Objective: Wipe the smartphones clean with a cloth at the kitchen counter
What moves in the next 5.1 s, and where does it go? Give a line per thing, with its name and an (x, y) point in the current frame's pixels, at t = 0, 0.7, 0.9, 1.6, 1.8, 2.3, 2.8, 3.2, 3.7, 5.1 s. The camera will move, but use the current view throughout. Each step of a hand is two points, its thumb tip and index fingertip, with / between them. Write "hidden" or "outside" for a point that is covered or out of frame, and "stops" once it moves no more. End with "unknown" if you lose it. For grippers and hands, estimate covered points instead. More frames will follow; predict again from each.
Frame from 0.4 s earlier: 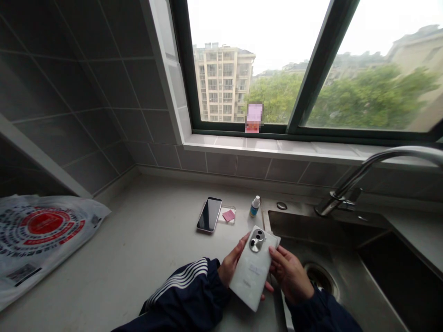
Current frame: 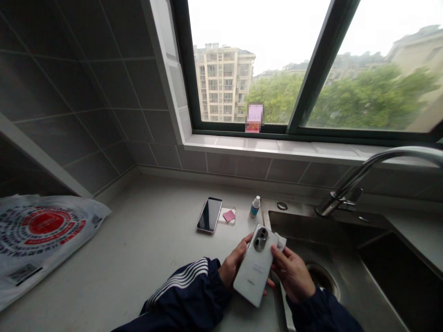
light grey wiping cloth: (279, 243) (286, 245) (278, 241) (254, 246) (254, 247) (254, 249) (252, 253) (250, 254) (252, 251) (253, 250)
left hand: (244, 242)/(259, 235) (272, 293)/(251, 235) (267, 280)/(248, 233) (241, 237)/(266, 243) (241, 236)/(267, 243) (241, 236)/(264, 240) (243, 238)/(264, 244) (242, 239)/(261, 244) (243, 237)/(265, 242) (241, 239)/(262, 240)
right hand: (272, 246)/(267, 242) (273, 245)/(274, 241) (273, 249)/(266, 239) (252, 274)/(247, 255) (252, 274)/(247, 261) (253, 275)/(249, 265) (255, 271)/(249, 256) (258, 270)/(249, 257) (261, 268)/(252, 252) (258, 271)/(249, 251)

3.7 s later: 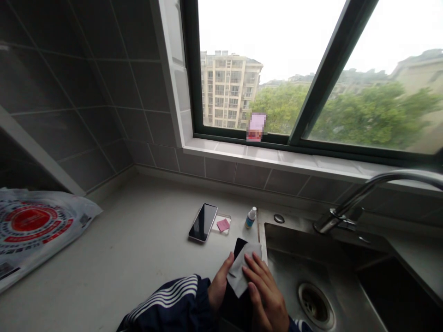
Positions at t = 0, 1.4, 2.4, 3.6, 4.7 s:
light grey wiping cloth: (244, 267) (244, 266) (245, 275) (248, 266) (245, 277)
left hand: (235, 252)/(258, 259) (233, 252)/(255, 256) (236, 259)/(250, 260) (236, 257)/(250, 255) (234, 251)/(256, 262)
right hand: (251, 287)/(243, 269) (248, 291)/(240, 268) (253, 292)/(243, 277) (246, 283)/(242, 258) (244, 292)/(235, 275)

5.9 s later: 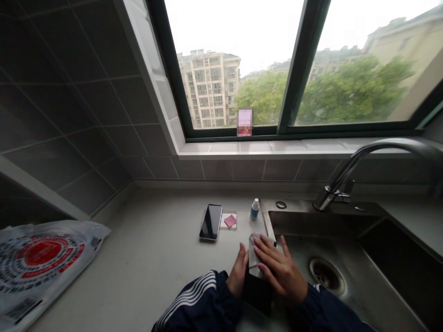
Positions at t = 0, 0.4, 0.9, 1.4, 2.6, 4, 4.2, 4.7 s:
light grey wiping cloth: (260, 254) (260, 258) (257, 264) (260, 259) (260, 260) (261, 261) stops
right hand: (262, 265)/(252, 248) (263, 272)/(252, 258) (260, 282)/(249, 264) (262, 279)/(252, 259) (260, 292)/(251, 261) (261, 282)/(252, 259) (262, 276)/(254, 255) (263, 275)/(256, 252)

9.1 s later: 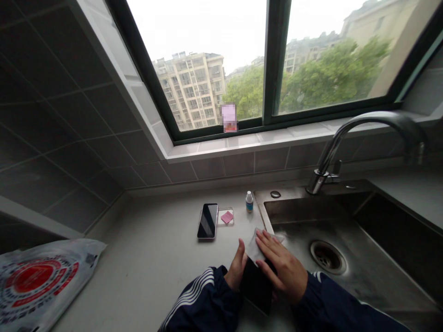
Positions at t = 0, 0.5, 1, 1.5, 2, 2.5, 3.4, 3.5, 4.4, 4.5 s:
white-backed smartphone: (258, 273) (258, 273) (259, 269) (251, 262) stops
light grey wiping cloth: (263, 248) (261, 247) (251, 268) (245, 272) (251, 256) (247, 271) (260, 250) (260, 250) (249, 269) (250, 268)
left hand: (242, 238)/(263, 235) (242, 237)/(263, 236) (237, 235)/(264, 249) (225, 232)/(254, 230) (230, 236)/(257, 234) (230, 234)/(265, 239) (241, 244)/(255, 231) (238, 240)/(252, 231) (229, 232)/(255, 230) (232, 236)/(261, 235)
right hand: (261, 261)/(254, 238) (260, 266)/(251, 242) (255, 296)/(242, 276) (254, 321)/(237, 291) (258, 279)/(246, 254) (258, 295)/(242, 271) (267, 258)/(255, 244) (268, 260)/(256, 248) (256, 318)/(238, 278) (253, 308)/(239, 269)

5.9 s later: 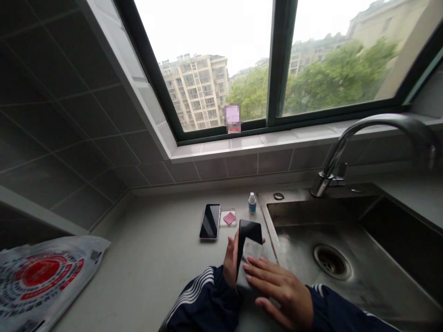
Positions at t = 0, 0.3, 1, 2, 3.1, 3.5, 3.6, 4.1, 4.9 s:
white-backed smartphone: (250, 258) (258, 269) (256, 266) (258, 265) (260, 277) (259, 269) (259, 269) (258, 270) (260, 276)
light grey wiping cloth: (255, 267) (259, 254) (258, 253) (255, 270) (261, 250) (254, 267) (254, 266) (257, 262) (264, 253)
left hand: (230, 235)/(249, 226) (242, 248)/(261, 241) (240, 244)/(255, 235) (238, 236)/(257, 230) (245, 248)/(265, 240) (239, 238)/(264, 240) (240, 238)/(263, 238) (242, 242)/(264, 241) (243, 244)/(264, 240)
right hand: (260, 299)/(245, 278) (260, 278)/(251, 252) (260, 279)/(251, 252) (264, 284)/(251, 290) (262, 273)/(254, 247) (256, 298)/(244, 264) (256, 293)/(247, 259) (257, 291)/(248, 258) (262, 269)/(254, 245)

